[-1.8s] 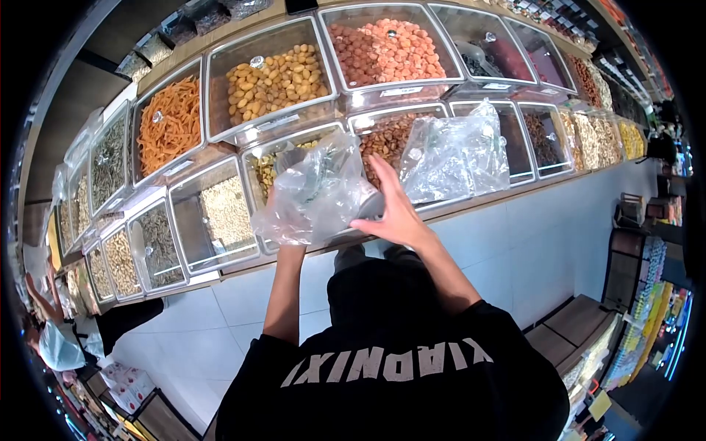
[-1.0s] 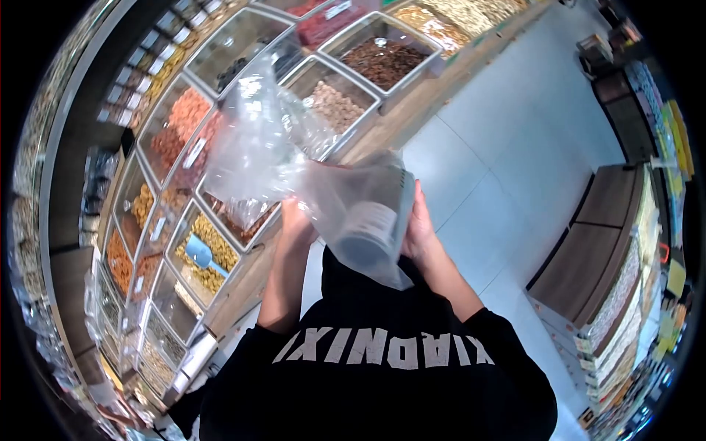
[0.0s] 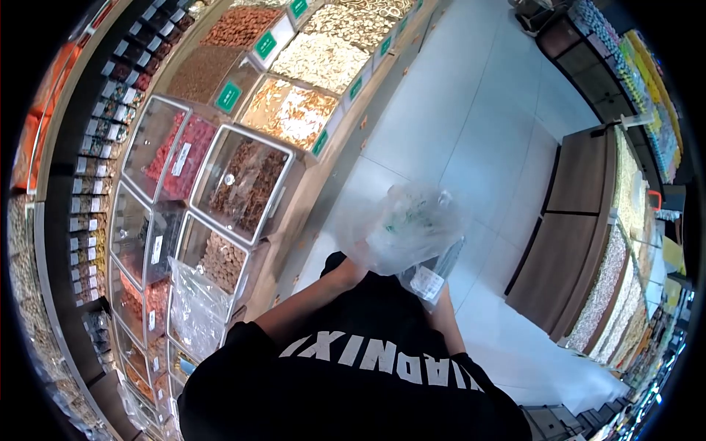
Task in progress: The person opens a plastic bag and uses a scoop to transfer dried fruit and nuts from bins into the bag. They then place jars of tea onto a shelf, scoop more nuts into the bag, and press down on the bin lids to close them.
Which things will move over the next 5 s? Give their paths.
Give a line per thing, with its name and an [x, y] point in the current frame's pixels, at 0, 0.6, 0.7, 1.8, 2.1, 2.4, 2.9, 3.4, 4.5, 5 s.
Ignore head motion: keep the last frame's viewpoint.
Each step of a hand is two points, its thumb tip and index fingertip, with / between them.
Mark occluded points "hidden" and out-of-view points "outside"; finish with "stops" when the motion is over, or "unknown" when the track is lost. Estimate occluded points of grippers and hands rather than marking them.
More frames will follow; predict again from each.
clear plastic bag: [406, 229] [453, 115] [449, 106] [461, 2] outside outside outside outside outside outside
labeled jar of green tea: [432, 268] [490, 135] [487, 124] outside outside outside outside hidden hidden hidden
labeled jar of dark tea: hidden [503, 120] [499, 110] [485, 10] outside outside outside outside hidden hidden
left hand: [382, 253]/[394, 235] [471, 130]/[464, 124] [466, 117]/[458, 112] outside outside outside outside outside outside outside
right hand: [458, 239]/[432, 226] [533, 120]/[504, 107] [528, 110]/[499, 99] outside/[477, 0] outside outside outside outside outside outside

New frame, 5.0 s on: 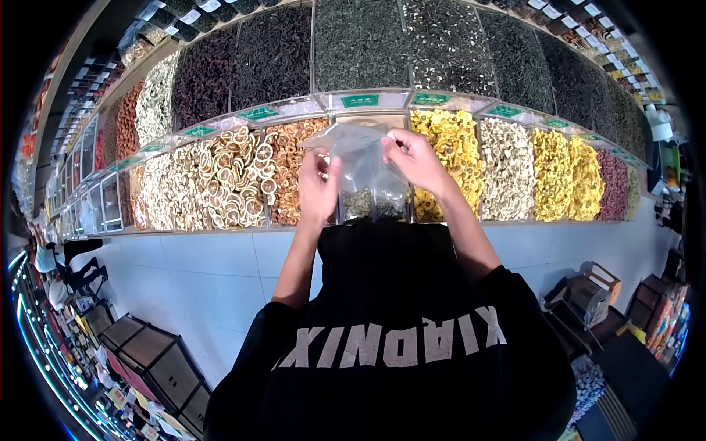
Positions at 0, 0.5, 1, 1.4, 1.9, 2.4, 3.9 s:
clear plastic bag: [359, 160] [363, 125] [353, 119] [292, 103] [271, 123] [278, 163] [255, 144]
left hand: [338, 159]/[328, 158] [339, 140]/[339, 144] [309, 102]/[312, 105] [213, 95]/[220, 91] [188, 144]/[189, 143] [384, 200]/[382, 194] [251, 146]/[248, 144]
right hand: [382, 144]/[387, 156] [394, 110]/[395, 124] [391, 141]/[399, 135] [410, 203]/[414, 198] [414, 211]/[414, 194] [413, 195]/[412, 192] [451, 173]/[455, 171]

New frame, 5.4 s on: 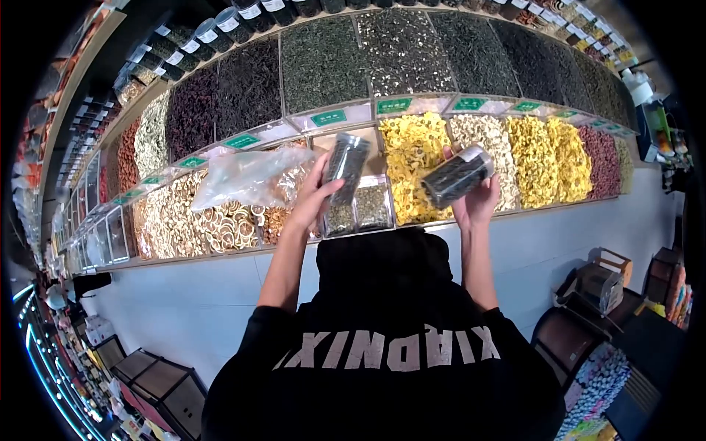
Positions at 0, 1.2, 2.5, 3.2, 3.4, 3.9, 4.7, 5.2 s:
clear plastic bag: [252, 179] [252, 179] [252, 179] [252, 179] [252, 179] [251, 174] [199, 234] [264, 300]
labeled jar of green tea: [345, 169] [196, 235] [183, 18] [174, 26] hidden hidden hidden hidden
labeled jar of dark tea: [457, 176] [230, 223] [200, 7] [183, 16] hidden hidden hidden hidden
left hand: [345, 179]/[343, 152] [186, 225]/[194, 199] [181, 15]/[184, 1] [168, 32]/[164, 4] [156, 115]/[153, 98] [199, 201]/[199, 198] [215, 284]/[183, 251] [272, 356]/[267, 345]
right hand: [488, 167]/[465, 145] [249, 183]/[237, 187] [194, 6]/outside [182, 8]/outside [212, 74]/[220, 57] [293, 173]/[298, 174] [199, 269]/[198, 261] [287, 334]/[267, 315]

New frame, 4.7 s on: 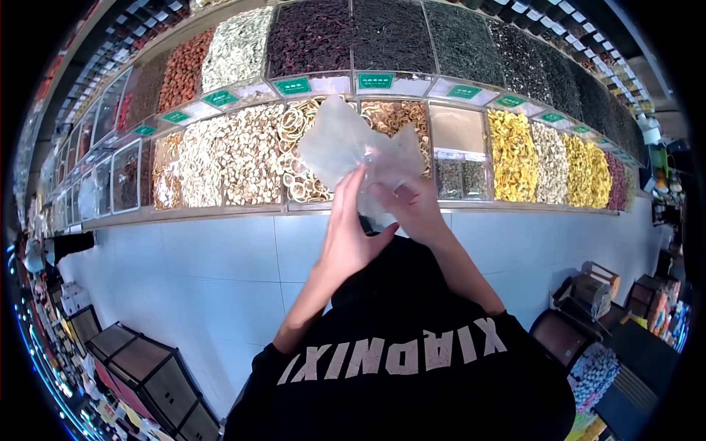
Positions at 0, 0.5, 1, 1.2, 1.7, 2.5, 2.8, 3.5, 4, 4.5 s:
clear plastic bag: [359, 154] [432, 255] [459, 283] [410, 307] [300, 308] [236, 284] [203, 275] [148, 269] [136, 278] [123, 263]
left hand: [386, 218]/[356, 164] [431, 314]/[445, 295] [429, 336]/[436, 318] [399, 342]/[404, 325] [278, 343]/[270, 330] [223, 307]/[220, 293] [183, 292]/[181, 279] [140, 284]/[136, 271] [137, 311]/[133, 301] [124, 283]/[118, 275]
right hand: [383, 192]/[377, 183] [445, 286]/[444, 260] [416, 295]/[420, 268] [372, 337]/[359, 318] [311, 303]/[312, 283] [239, 309]/[241, 299] [202, 317]/[208, 314] [147, 269]/[136, 258] [136, 263]/[134, 260] [126, 277]/[125, 275]

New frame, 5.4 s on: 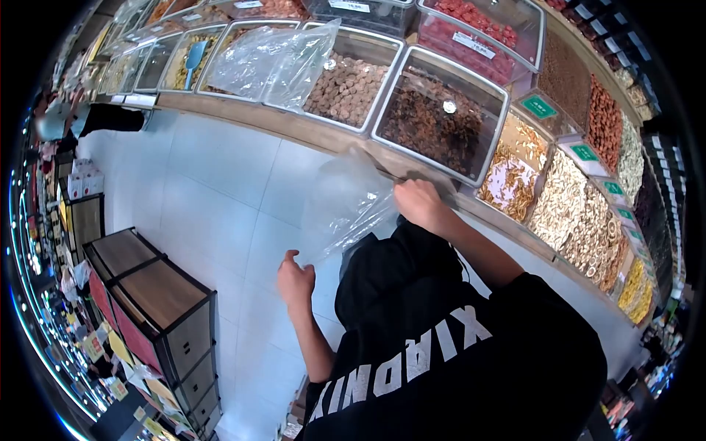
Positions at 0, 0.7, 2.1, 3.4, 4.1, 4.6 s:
clear plastic bag: [347, 204] [240, 180] [131, 103] [169, 51] [171, 49] [164, 45]
stack of clear plastic bags: [274, 63] [274, 63] [363, 72] [326, 54] stops
clear bin lid with knob: [245, 61] [245, 61] [245, 61] [217, 44] outside outside
left hand: [308, 265]/[295, 253] [193, 208]/[193, 214] [97, 101]/[96, 108] [174, 79]/[171, 73] [183, 68]/[181, 69] [169, 60]/[166, 66]
right hand: [402, 197]/[402, 196] [301, 155]/[313, 154] [399, 67]/[423, 68] [200, 46]/[205, 39] outside outside

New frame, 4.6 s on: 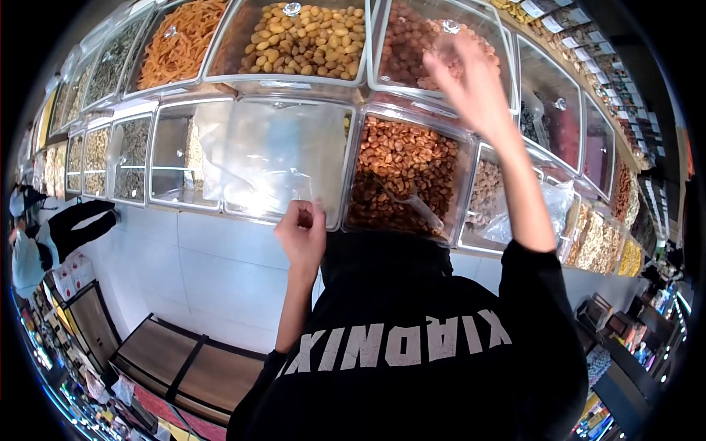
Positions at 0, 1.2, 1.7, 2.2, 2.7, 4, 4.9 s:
clear plastic bag: [270, 157] [302, 205] [305, 194] [283, 167] [310, 161] [324, 196] [343, 191]
clear plastic scoop: [417, 207] [403, 196] [397, 191] [393, 187] [398, 192] [395, 170] [411, 191]
left hand: [318, 201]/[314, 213] [321, 233]/[310, 250] [354, 217]/[335, 197] [318, 171]/[314, 172] [332, 167]/[329, 168] [251, 192]/[254, 191] [281, 183]/[285, 182]
right hand: [427, 63]/[437, 58] [427, 209]/[438, 202] [416, 213]/[427, 212] [395, 198]/[407, 205] [401, 199]/[407, 213] [468, 223]/[465, 209] [413, 202]/[414, 212]

